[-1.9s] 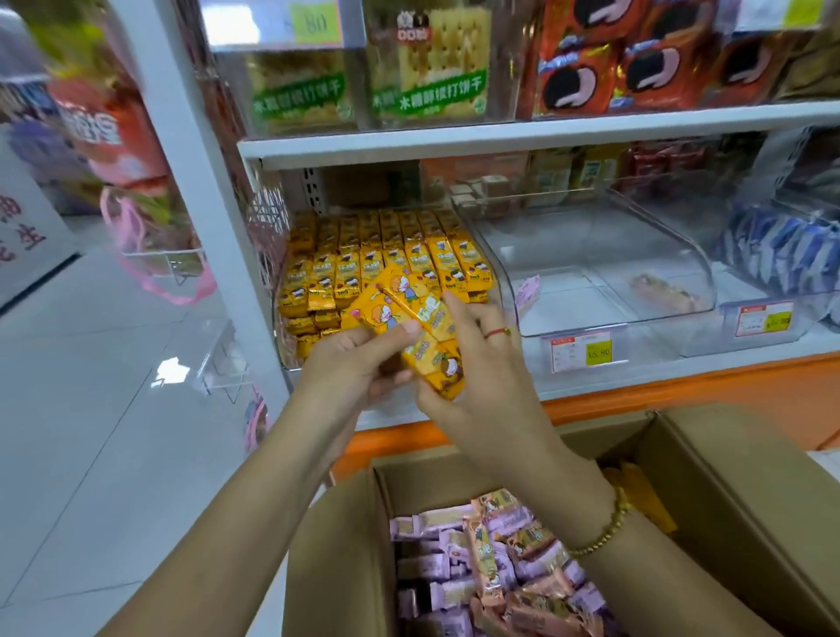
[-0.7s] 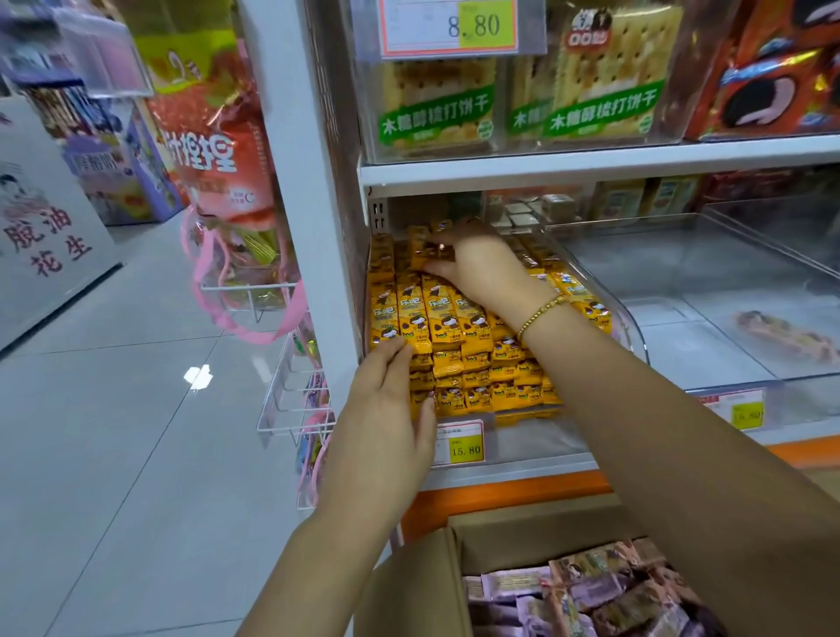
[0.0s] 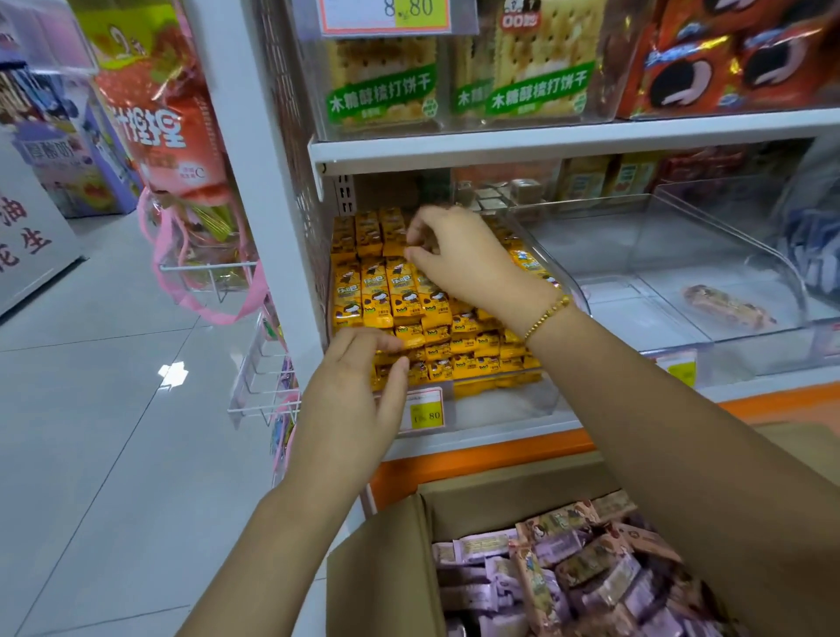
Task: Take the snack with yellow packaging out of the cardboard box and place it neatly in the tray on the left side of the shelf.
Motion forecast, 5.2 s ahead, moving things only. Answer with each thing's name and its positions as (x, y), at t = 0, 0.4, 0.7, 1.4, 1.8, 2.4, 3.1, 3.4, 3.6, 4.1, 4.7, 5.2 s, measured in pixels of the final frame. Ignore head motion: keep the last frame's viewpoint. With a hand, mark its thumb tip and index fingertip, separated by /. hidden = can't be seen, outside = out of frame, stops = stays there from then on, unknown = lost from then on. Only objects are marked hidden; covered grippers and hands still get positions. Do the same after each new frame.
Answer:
yellow snack packet: hidden hidden outside outside (667, 519) (673, 588) (608, 521) (549, 444) (601, 487) (610, 505) (628, 512) (646, 481)
yellow snack packet: hidden hidden hidden hidden hidden (673, 598) (576, 612) (609, 516) (638, 451) (628, 455) (625, 458) (651, 433)
left hand: (403, 357)/(403, 343) (481, 528)/(459, 545) outside outside (489, 564)/(463, 532) (484, 588)/(476, 567) (579, 482)/(564, 492) (521, 437)/(518, 420) (583, 491)/(557, 436) (579, 493)/(572, 445) (597, 483)/(600, 454) (650, 486)/(609, 425)
right hand: (406, 247)/(406, 237) (561, 476)/(524, 477) outside/(557, 631) outside (659, 536)/(684, 519) (664, 592)/(673, 581) (625, 606)/(607, 572) (651, 560)/(635, 526) (661, 495)/(662, 475) (668, 513)/(630, 462) (657, 508)/(661, 498) (682, 489)/(670, 439)

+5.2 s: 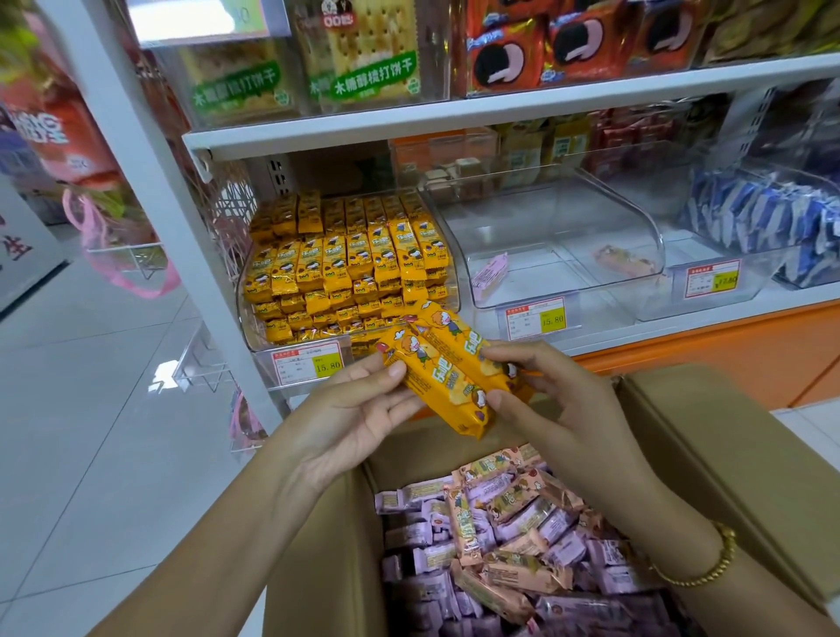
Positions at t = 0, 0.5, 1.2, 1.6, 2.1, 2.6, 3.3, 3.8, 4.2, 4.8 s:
yellow snack packet: (437, 381) (413, 315) (334, 207) stops
yellow snack packet: (467, 352) (442, 299) (356, 196) stops
left hand: (419, 377)/(437, 349) (360, 298)/(369, 283) (312, 311)/(294, 273) (314, 306)/(292, 261) (368, 321)/(356, 349) (404, 526)/(398, 520) (514, 525)/(515, 507) (623, 484)/(602, 467) (618, 467)/(588, 457) (627, 497)/(606, 489)
right hand: (485, 392)/(479, 355) (428, 354)/(440, 297) (322, 207)/(351, 193) (331, 225)/(342, 189) (400, 284)/(429, 283) (617, 458)/(602, 450) (614, 534)/(617, 537) (608, 580)/(583, 533) (645, 546)/(642, 550) (706, 496)/(715, 463)

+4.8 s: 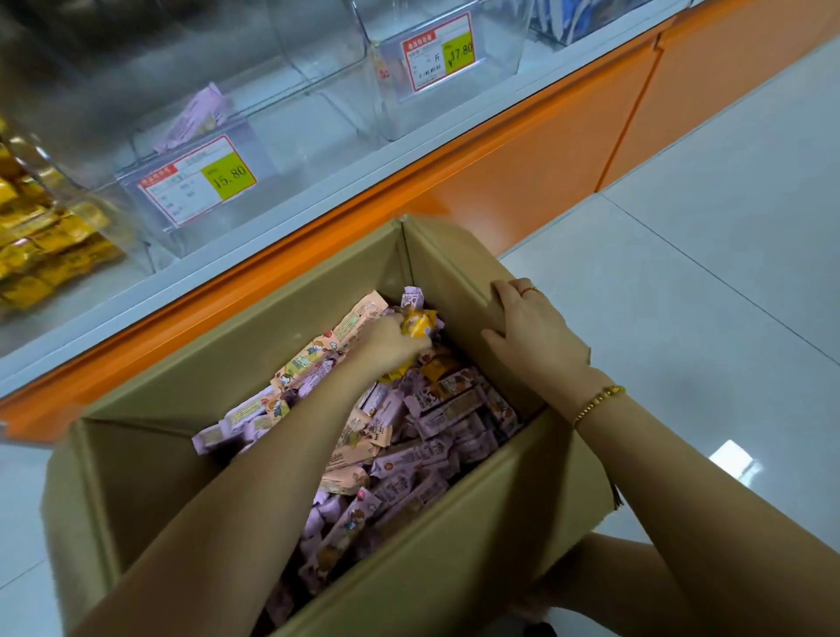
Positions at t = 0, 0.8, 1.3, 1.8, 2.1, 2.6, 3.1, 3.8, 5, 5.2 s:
yellow snack packet: (419, 326) (416, 345) (273, 350) (95, 374) (76, 340) outside (14, 323) outside outside outside
yellow snack packet: (404, 365) (363, 350) (338, 342) (137, 368) outside outside outside outside hidden hidden
left hand: (432, 343)/(412, 343) (428, 358)/(405, 351) (307, 338)/(301, 336) (13, 316)/(95, 340) outside/(23, 299) outside outside outside outside outside
right hand: (486, 322)/(495, 284) (489, 322)/(494, 285) (368, 369)/(365, 311) (206, 339)/(206, 339) (78, 300)/(85, 303) outside outside outside outside outside

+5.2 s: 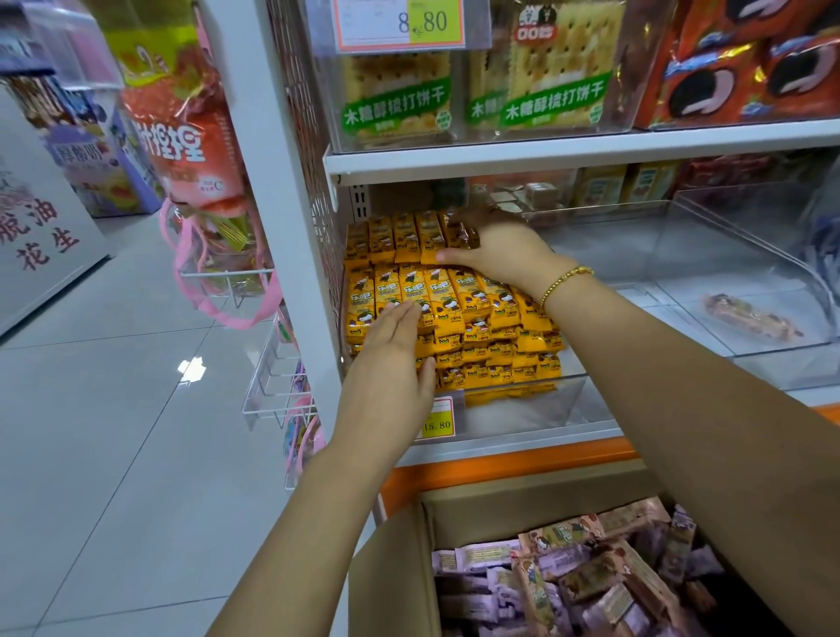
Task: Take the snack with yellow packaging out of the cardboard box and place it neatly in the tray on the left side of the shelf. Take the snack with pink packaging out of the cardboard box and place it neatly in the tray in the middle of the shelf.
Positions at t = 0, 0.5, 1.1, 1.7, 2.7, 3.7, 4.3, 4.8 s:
pair of pink snack packets: (535, 592) (535, 592) (535, 592) (535, 592) (625, 562) (817, 255) (733, 281) (741, 288)
pink snack packet: (753, 318) (753, 318) (753, 318) (753, 318) (753, 318) (753, 318) (753, 318) (777, 318)
left hand: (429, 347)/(416, 288) (444, 360)/(440, 362) (450, 614)/(423, 548) (529, 622)/(520, 636) (659, 585)/(640, 562) outside/(788, 275) (835, 328)/(783, 285) (838, 329)/(780, 287)
right hand: (435, 253)/(452, 210) (465, 249)/(483, 255) (590, 577)/(600, 561) (611, 580)/(598, 552) (649, 543)/(658, 533) (809, 257)/(834, 232) (714, 275)/(738, 279) (754, 326)/(753, 314)

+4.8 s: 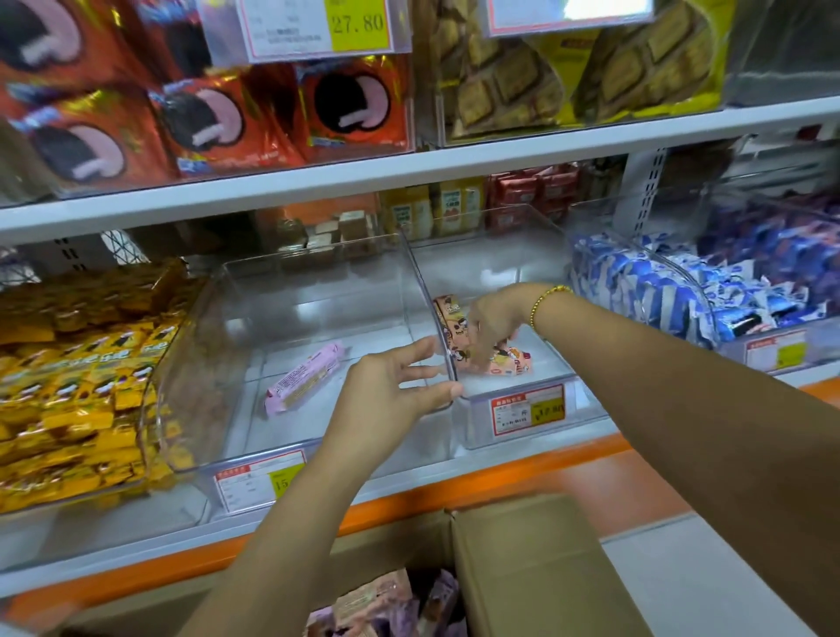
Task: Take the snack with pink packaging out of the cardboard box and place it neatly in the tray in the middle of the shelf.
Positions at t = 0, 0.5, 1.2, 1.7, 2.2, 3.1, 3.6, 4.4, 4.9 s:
pink snack packet: (499, 357) (495, 325) hidden hidden hidden hidden hidden hidden hidden
pink snack packet: hidden hidden (376, 600) (376, 600) (376, 600) (362, 619) outside outside outside
left hand: (462, 388)/(436, 336) (462, 384)/(434, 333) (428, 406)/(428, 385) outside outside outside outside outside outside
right hand: (470, 369)/(484, 353) (485, 344)/(499, 334) (461, 320)/(489, 333) outside outside outside/(389, 614) outside outside outside/(337, 625)

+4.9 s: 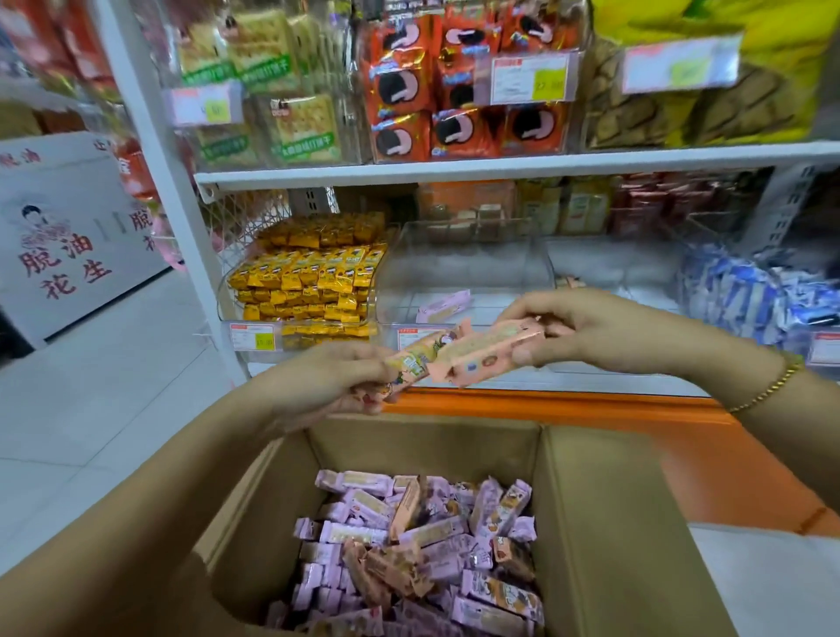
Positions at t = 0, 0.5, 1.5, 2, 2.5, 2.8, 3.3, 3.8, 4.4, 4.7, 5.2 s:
pink snack packet: (409, 364) (465, 380) (504, 319) (488, 296) (552, 241) (609, 275) (594, 285) (603, 294) stops
pink snack packet: (488, 352) (525, 377) (506, 267) (502, 268) (575, 234) (578, 244) (585, 263) (593, 283) hidden hidden hidden
bunch of pink snack packets: (396, 571) (396, 571) (396, 571) (396, 571) (396, 571) (396, 571) (396, 571) (396, 571) (396, 571) (384, 562) (390, 502)
left hand: (397, 378)/(410, 372) (460, 356)/(467, 349) (499, 288)/(506, 286) (477, 265)/(482, 264) (519, 297)/(510, 289) (505, 328)/(520, 313) (506, 325)/(519, 312) (405, 395)/(398, 394) (261, 485)/(266, 456) (264, 487)/(265, 463) (309, 472)/(303, 461)
right hand: (508, 365)/(493, 341) (499, 336)/(543, 352) (534, 252)/(524, 263) (515, 273)/(505, 277) (552, 266)/(577, 250) (604, 272)/(632, 268) (593, 278)/(606, 289) (500, 387)/(507, 398) (405, 496)/(403, 464) (387, 584)/(393, 541) (384, 521)/(390, 491)

